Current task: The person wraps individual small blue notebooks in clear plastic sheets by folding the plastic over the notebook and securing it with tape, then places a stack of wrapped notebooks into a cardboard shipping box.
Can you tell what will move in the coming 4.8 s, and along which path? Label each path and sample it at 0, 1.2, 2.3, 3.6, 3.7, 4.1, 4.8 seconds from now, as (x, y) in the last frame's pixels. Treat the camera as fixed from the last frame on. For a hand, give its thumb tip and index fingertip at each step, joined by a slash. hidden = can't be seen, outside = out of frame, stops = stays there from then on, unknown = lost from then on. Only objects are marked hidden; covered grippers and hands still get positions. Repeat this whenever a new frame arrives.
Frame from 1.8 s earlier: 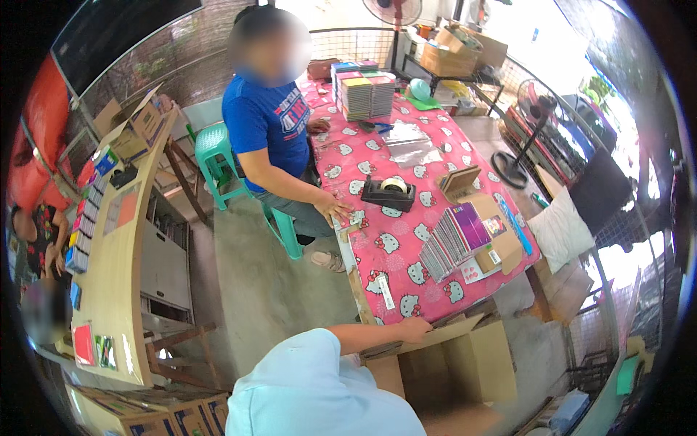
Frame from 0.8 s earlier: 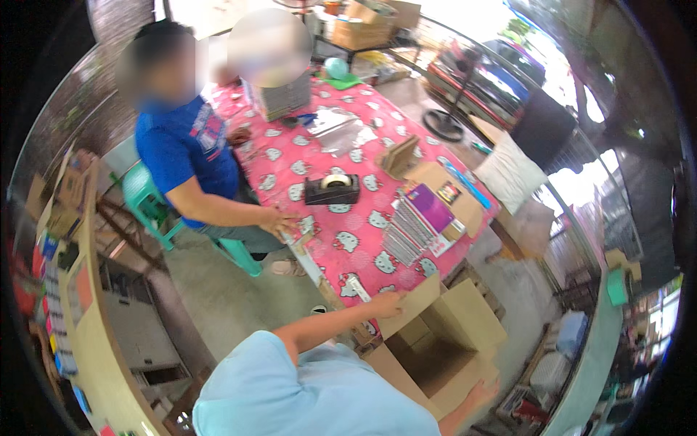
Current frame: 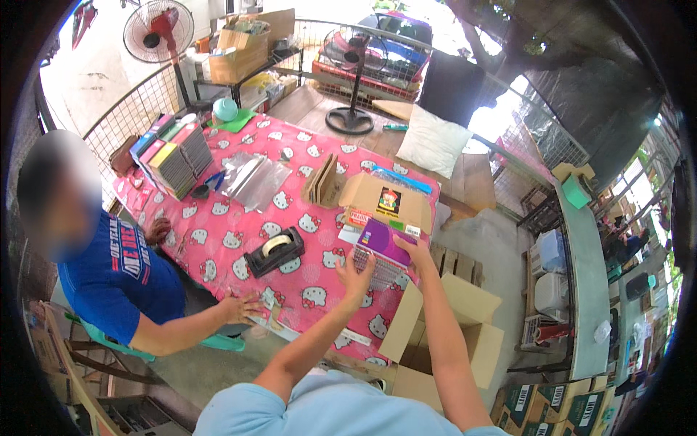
stack of wrapped purple notebooks: (383, 249) (456, 373) (401, 340) (422, 326) stops
stack of wrapped purple notebooks: (379, 274) (379, 274) (379, 274) (379, 274) (379, 274) (388, 271) (391, 322)
left hand: (373, 259)/(349, 253) (467, 378)/(443, 340) (396, 357)/(375, 329) (400, 312)/(383, 296) (387, 288)/(378, 289) (383, 266)/(378, 275) (361, 311)/(384, 310)
right hand: (397, 240)/(398, 235) (468, 376)/(460, 364) (409, 329)/(410, 332) (420, 271)/(420, 264) (404, 251)/(406, 244) (390, 264)/(394, 264) (463, 319)/(449, 315)

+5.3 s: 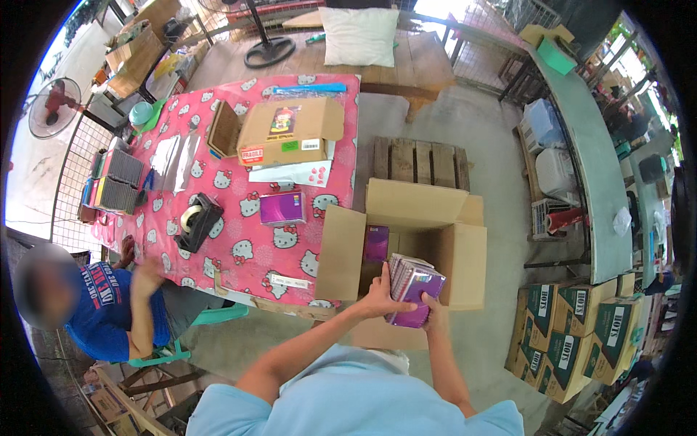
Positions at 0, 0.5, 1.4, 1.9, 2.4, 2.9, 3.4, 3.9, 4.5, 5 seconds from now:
stack of wrapped purple notebooks: (414, 291) (416, 256) (400, 244) (399, 242) (399, 242) (399, 242) (399, 242) (399, 242) (399, 243) (390, 244)
small stack of wrapped purple notebooks: (282, 208) (282, 208) (282, 208) (282, 208) (297, 220) (386, 268) (396, 248) (376, 241) (378, 248) (378, 248)
left hand: (409, 305)/(384, 265) (321, 290)/(280, 275) (332, 287)/(288, 273) (306, 242)/(272, 212) (295, 228)/(301, 213) (368, 291)/(366, 259) (345, 324)/(332, 305) (334, 334)/(318, 313) (323, 345)/(299, 328) (324, 341)/(302, 325)
right hand: (424, 294)/(423, 283) (422, 257)/(420, 253) (398, 240)/(421, 240) (437, 264)/(450, 258) (383, 295)/(396, 284) (389, 280)/(412, 262) (401, 252)/(406, 245) (377, 249)/(391, 245) (413, 236)/(413, 248) (410, 249)/(415, 255)

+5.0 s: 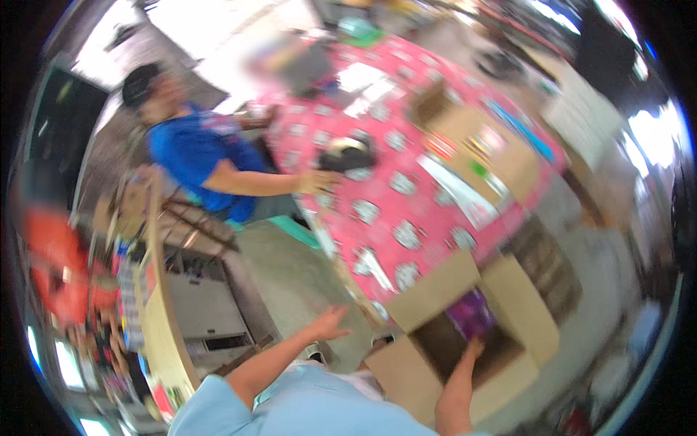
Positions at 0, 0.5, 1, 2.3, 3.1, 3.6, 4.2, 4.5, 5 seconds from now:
left hand: (349, 333)/(348, 305) (321, 333)/(315, 319) (316, 323)/(314, 313) (270, 307)/(271, 307) (276, 279)/(278, 280) (275, 272)/(278, 273) (280, 264)/(279, 259) (283, 267)/(282, 263) (283, 273)/(285, 269)
right hand: (479, 328)/(477, 336) (485, 307)/(506, 312) (394, 284)/(413, 269) (351, 292)/(377, 272) (366, 281)/(386, 257) (310, 242)/(321, 213) (308, 257)/(318, 228) stops

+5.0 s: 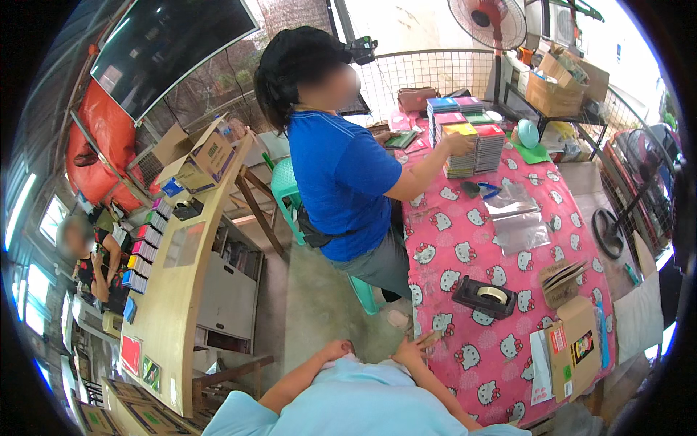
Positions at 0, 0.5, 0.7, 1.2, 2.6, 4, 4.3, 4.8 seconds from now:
right hand: (390, 356)/(411, 334) (400, 347)/(411, 338) (402, 349)/(413, 339) (403, 340)/(422, 333) (404, 344)/(411, 337) (407, 341)/(419, 333) (403, 346)/(409, 337) (407, 341)/(414, 336)

